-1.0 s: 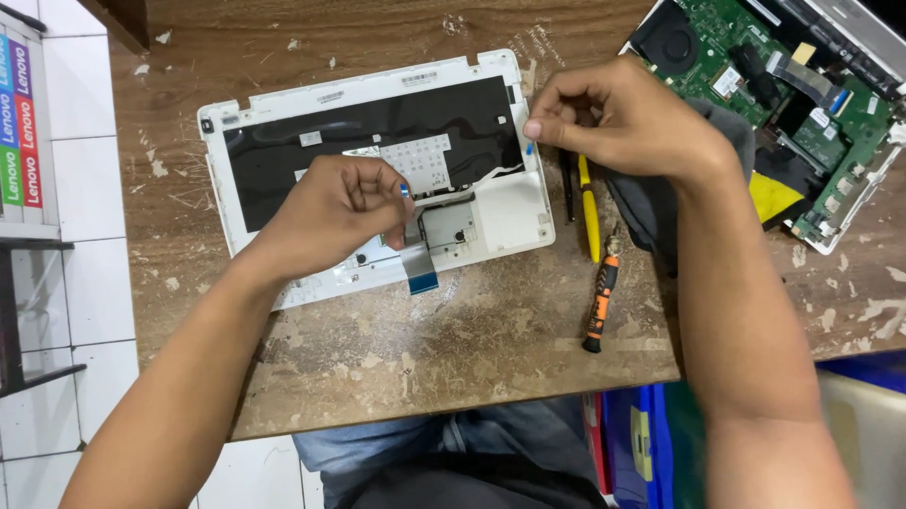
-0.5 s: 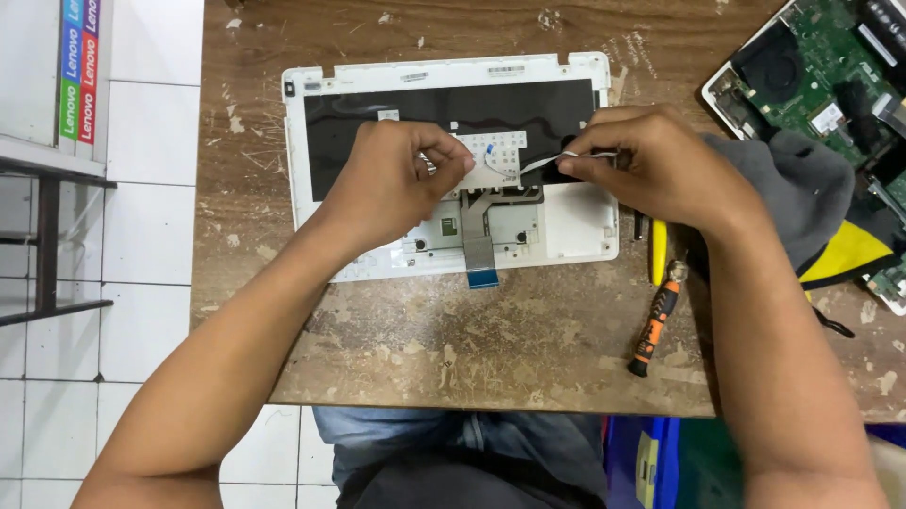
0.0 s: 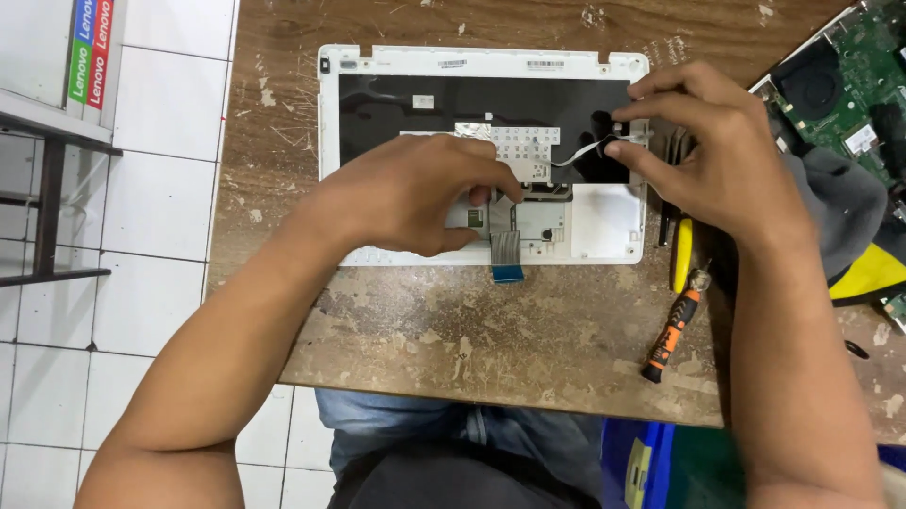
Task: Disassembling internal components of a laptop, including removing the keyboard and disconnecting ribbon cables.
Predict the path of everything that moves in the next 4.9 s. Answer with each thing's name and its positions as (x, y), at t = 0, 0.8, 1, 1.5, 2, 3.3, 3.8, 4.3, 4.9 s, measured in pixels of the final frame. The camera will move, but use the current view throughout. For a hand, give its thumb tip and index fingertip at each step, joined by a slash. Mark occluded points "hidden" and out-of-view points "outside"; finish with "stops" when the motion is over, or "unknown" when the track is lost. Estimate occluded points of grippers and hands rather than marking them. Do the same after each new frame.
orange and black screwdriver: (675, 327) (675, 327) (675, 327) (675, 327) (675, 327) (601, 243) (673, 166) (643, 162) (621, 164)
wide keyboard ribbon cable with blue end: (504, 243) (526, 118) (517, 112) stops
long thin white ribbon cable: (578, 153) (577, 151) (579, 129) (572, 134) stops
left hand: (469, 241)/(512, 204) (499, 166)/(494, 173) (491, 151)/(494, 161) (489, 150)/(490, 154) (488, 151)/(482, 162) (525, 196)/(488, 164) (537, 184)/(533, 178) (524, 196)/(562, 172) (537, 201)/(558, 153)
right hand: (610, 149)/(615, 113) (599, 154)/(596, 148) (608, 135)/(606, 125) (610, 126)/(609, 114) (672, 207)/(700, 211) (596, 263)/(557, 226) (646, 173)/(732, 102) (618, 179)/(694, 145) (582, 177)/(658, 146)

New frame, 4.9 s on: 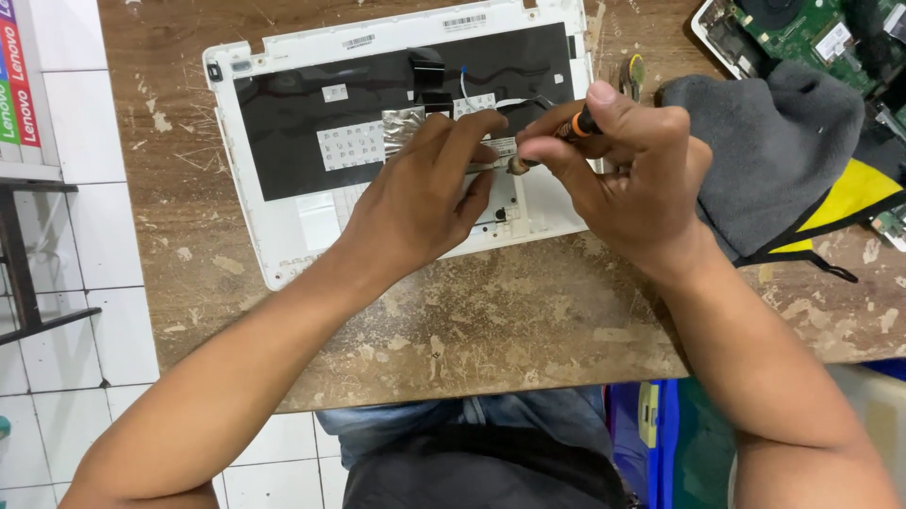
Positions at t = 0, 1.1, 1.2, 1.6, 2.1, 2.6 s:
orange and black screwdriver: (559, 137) (555, 144) (555, 126) (562, 129) (573, 120) (552, 130)
left hand: (489, 181)/(498, 125) (527, 139)/(530, 68) (546, 145)/(564, 62) (592, 146)/(599, 91) (620, 152)/(590, 119) (589, 165)/(558, 138)
right hand: (524, 154)/(596, 110) (530, 161)/(578, 107) (522, 161)/(571, 103) (545, 158)/(580, 112) (526, 158)/(567, 81) (529, 160)/(539, 156)

